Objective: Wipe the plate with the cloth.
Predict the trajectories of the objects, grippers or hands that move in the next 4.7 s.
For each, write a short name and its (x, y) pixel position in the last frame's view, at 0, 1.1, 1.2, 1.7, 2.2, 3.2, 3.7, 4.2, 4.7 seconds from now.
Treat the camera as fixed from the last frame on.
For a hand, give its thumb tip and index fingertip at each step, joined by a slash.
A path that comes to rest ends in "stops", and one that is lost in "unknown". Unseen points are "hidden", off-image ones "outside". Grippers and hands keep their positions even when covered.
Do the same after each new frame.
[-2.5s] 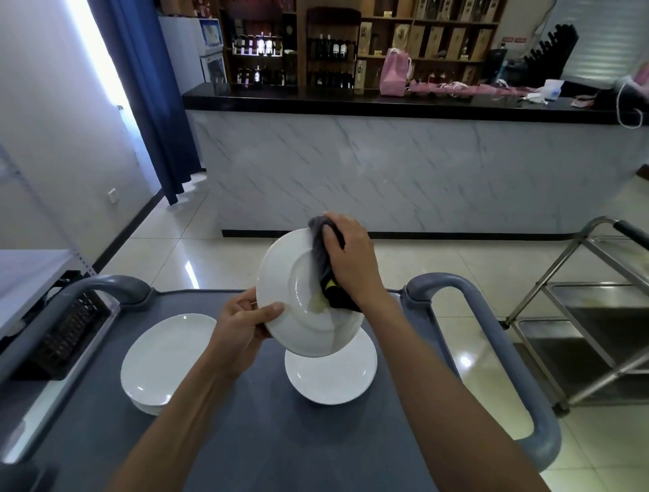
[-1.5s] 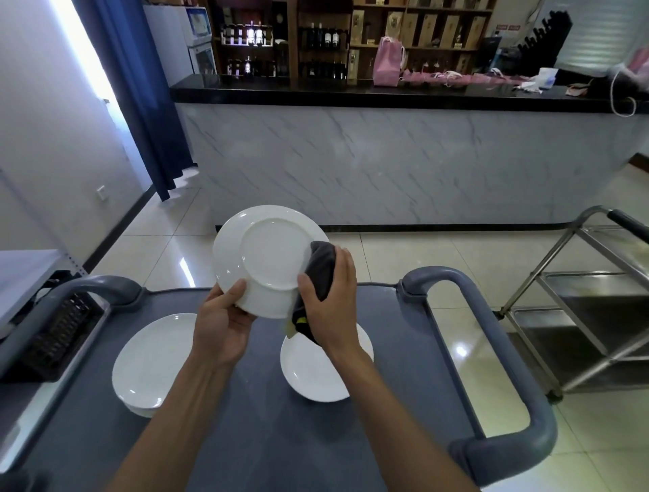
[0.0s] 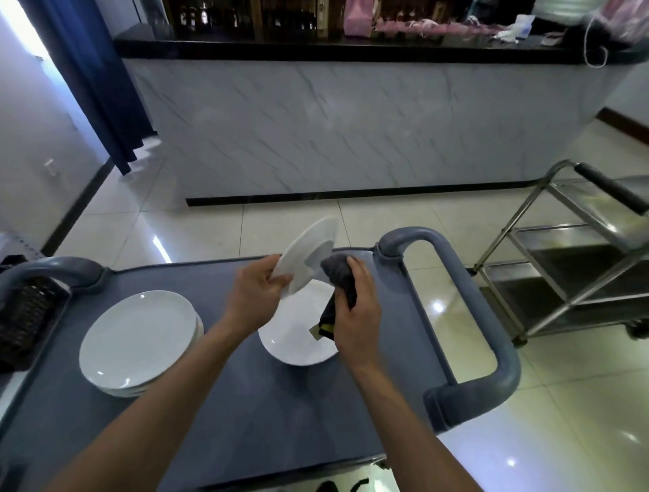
dark gray cloth with yellow patch: (337, 291) (357, 307) (355, 308) (353, 316) (340, 319) (222, 318) (147, 315) (131, 332) (134, 334)
white round plate: (305, 257) (301, 307) (302, 309) (303, 319) stops
left hand: (290, 274)/(293, 266) (277, 350)/(296, 333) (284, 355)/(299, 338) (290, 368)/(301, 348) (287, 365)/(304, 344) (171, 354)/(171, 339) (96, 358)/(83, 351) (102, 359)/(88, 353) (97, 356)/(84, 349)
right hand: (342, 286)/(348, 257) (363, 307)/(370, 280) (361, 308)/(368, 282) (359, 318)/(363, 293) (348, 319)/(349, 295) (230, 315)/(223, 289) (156, 311)/(148, 288) (116, 338)/(118, 312) (118, 352)/(116, 322)

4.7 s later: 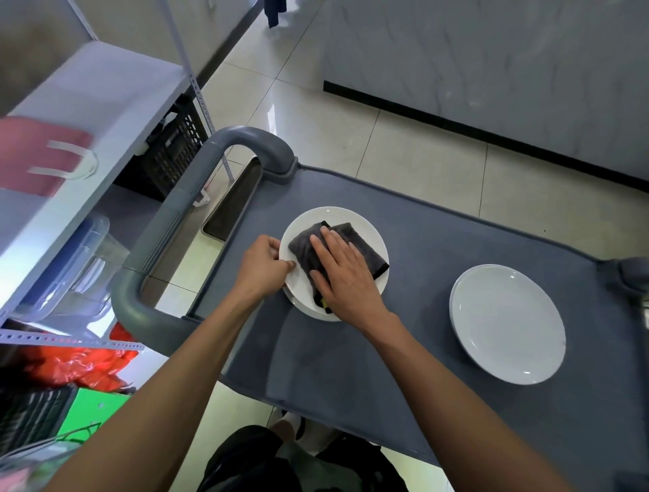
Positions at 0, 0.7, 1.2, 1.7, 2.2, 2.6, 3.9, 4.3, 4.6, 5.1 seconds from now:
dark gray cloth with yellow patch: (333, 258) (344, 265) (416, 230) (592, 201) outside outside outside outside outside outside
white round plate: (334, 261) (340, 263) (420, 253) (537, 252) (624, 239) outside outside (648, 298) (638, 286) outside
left hand: (292, 263)/(283, 251) (300, 276)/(312, 259) (370, 257)/(387, 237) (474, 259)/(501, 231) (549, 263)/(582, 232) (583, 269)/(604, 234) (576, 300)/(601, 269) (572, 319)/(604, 289) (559, 309)/(592, 279) (587, 326)/(619, 301)
right hand: (315, 270)/(318, 236) (326, 270)/(324, 240) (391, 237)/(398, 196) (553, 204)/(595, 150) outside outside outside (648, 268)/outside (625, 306)/(628, 265) (618, 286)/outside

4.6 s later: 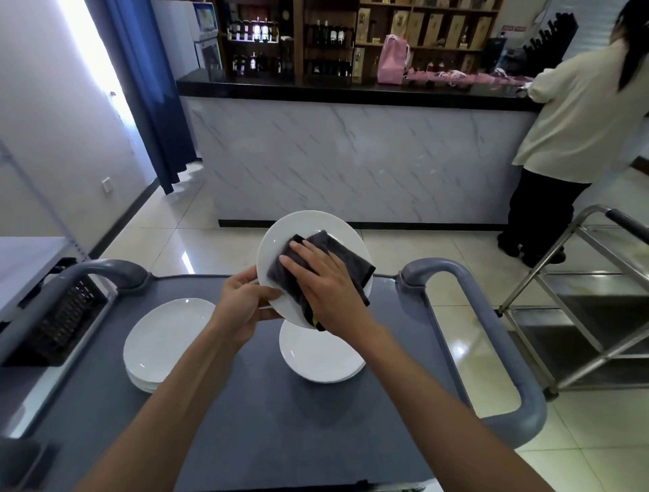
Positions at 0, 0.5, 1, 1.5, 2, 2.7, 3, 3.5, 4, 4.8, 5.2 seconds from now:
dark gray cloth with yellow patch: (319, 275) (322, 257) (346, 239) (334, 265) (329, 277) (306, 240) (280, 239) (275, 252) (284, 258) (301, 258) (288, 266)
white round plate: (314, 269) (338, 284) (318, 272) (295, 248) (295, 246) (277, 264) (259, 273) (240, 267) (245, 269) (263, 259) (251, 265)
left hand: (278, 297)/(286, 272) (296, 301)/(304, 280) (285, 302)/(289, 274) (279, 287)/(273, 263) (276, 287)/(271, 266) (237, 281)/(245, 260) (222, 277)/(234, 256) (207, 273)/(212, 246) (212, 269)/(218, 242) (217, 253)/(227, 251) (217, 254)/(244, 281)
right hand: (304, 280)/(287, 257) (294, 271)/(287, 236) (339, 223)/(335, 202) (341, 256)/(354, 234) (337, 267)/(358, 244) (309, 234)/(308, 205) (275, 234)/(269, 209) (279, 239)/(278, 209) (284, 244)/(282, 217) (313, 249)/(306, 224) (309, 263)/(291, 242)

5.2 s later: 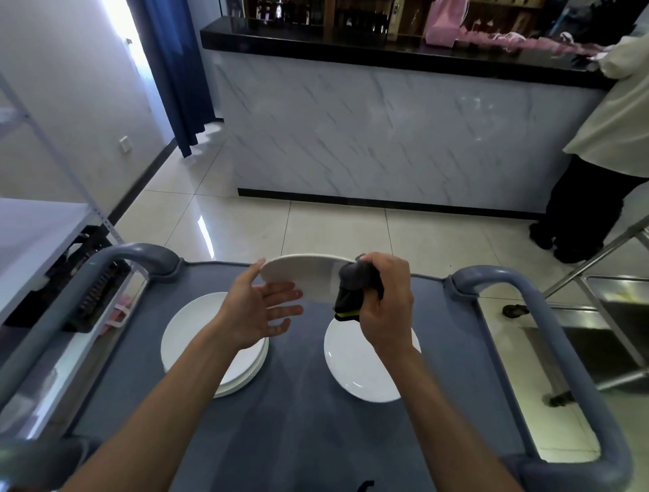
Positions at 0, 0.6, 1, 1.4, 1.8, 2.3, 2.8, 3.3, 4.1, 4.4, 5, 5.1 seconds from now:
dark gray cloth with yellow patch: (356, 287) (359, 312) (356, 322) (337, 300) (340, 257) (343, 264) (355, 270) (337, 252) (333, 277) (349, 256) (320, 248) (316, 249)
white round plate: (309, 278) (314, 284) (314, 269) (328, 264) (342, 301) (334, 303) (318, 289) (316, 273) (317, 254) (317, 248) (315, 274) (314, 279)
left hand: (268, 260)/(295, 290) (280, 276)/(288, 276) (281, 271)/(290, 261) (305, 277)/(309, 260) (323, 301)/(329, 277) (310, 295)/(313, 274) (282, 282)/(283, 271) (283, 268)/(281, 256) (277, 258)/(278, 247) (282, 254)/(281, 243) (288, 264)/(290, 249) (287, 270)/(289, 255)
right hand: (379, 283)/(364, 261) (364, 305)/(355, 287) (371, 307)/(355, 285) (345, 291)/(347, 262) (346, 244)/(345, 223) (348, 230)/(342, 220) (367, 232)/(356, 233) (329, 245)/(352, 218) (325, 288)/(338, 252) (348, 255)/(364, 224) (307, 244)/(305, 212) (303, 247)/(298, 216)

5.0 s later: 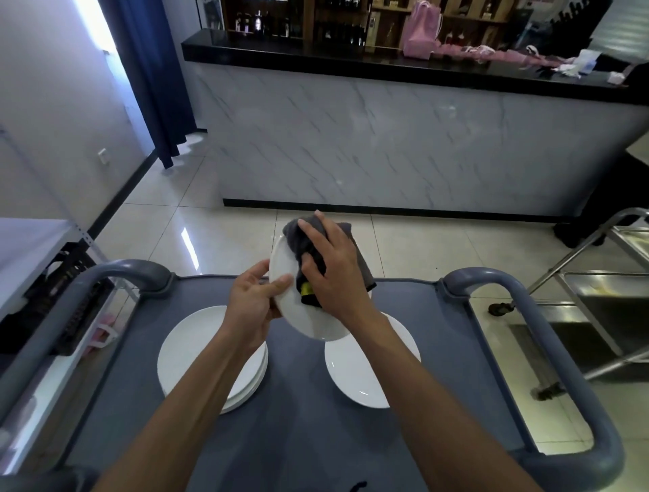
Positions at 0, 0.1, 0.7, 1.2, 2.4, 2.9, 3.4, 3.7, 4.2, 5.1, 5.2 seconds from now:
dark gray cloth with yellow patch: (320, 258) (317, 259) (330, 282) (365, 318) (444, 360) (445, 380) (448, 393) (445, 396) (428, 384) (249, 368) (232, 367)
white round plate: (316, 284) (316, 289) (305, 304) (312, 300) (371, 336) (376, 358) (374, 360) (373, 357) stops
left hand: (289, 276)/(290, 260) (289, 281)/(290, 266) (271, 298)/(274, 280) (271, 293)/(276, 276) (360, 369)/(382, 360) (381, 404)/(391, 398) (379, 421)/(392, 401) (379, 415)/(391, 394) (377, 403)/(375, 381) (171, 378)/(161, 366) (165, 372)/(156, 364)
right hand: (308, 255)/(304, 223) (304, 258)/(298, 227) (323, 265)/(340, 240) (367, 297)/(385, 275) (443, 361)/(450, 328) (443, 383)/(447, 347) (447, 395)/(449, 360) (445, 398)/(446, 362) (428, 387)/(428, 352) (250, 368)/(243, 338) (234, 366)/(226, 336)

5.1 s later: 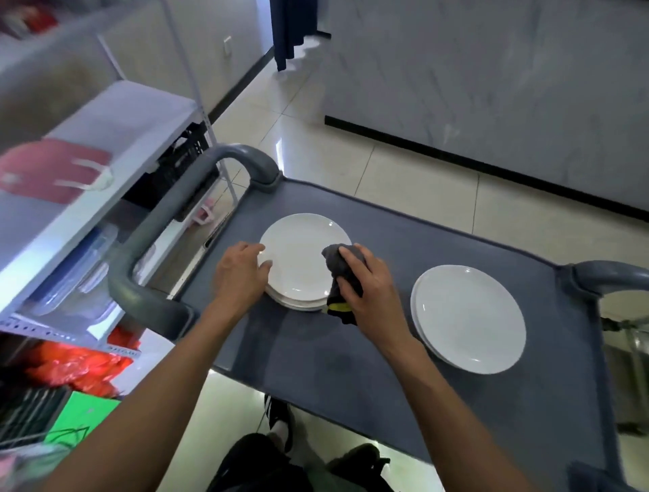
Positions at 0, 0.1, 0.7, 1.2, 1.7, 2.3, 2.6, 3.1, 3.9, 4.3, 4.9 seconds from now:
dark gray cloth with yellow patch: (342, 280) (326, 273) (297, 256) (305, 253) (301, 257) (304, 245) (338, 216) (434, 191) (453, 256) (471, 277) (543, 239)
white round plate: (304, 257) (304, 257) (305, 257) (306, 254) (303, 257) (315, 253) (341, 246) (393, 219) (437, 223) (461, 242) (494, 265)
left hand: (268, 263)/(261, 251) (264, 257)/(257, 248) (265, 257)/(262, 249) (264, 254)/(263, 244) (263, 262)/(278, 248) (274, 263)/(291, 243) (297, 254)/(313, 235) (343, 241)/(358, 217) (396, 254)/(405, 226) (413, 274)/(426, 248) (437, 290)/(457, 267)
right hand: (343, 280)/(343, 250) (327, 273)/(327, 243) (288, 251)/(288, 228) (293, 266)/(298, 234) (291, 268)/(296, 237) (296, 254)/(294, 224) (330, 225)/(331, 190) (427, 199)/(440, 162) (438, 268)/(450, 230) (464, 294)/(470, 255) (548, 249)/(553, 208)

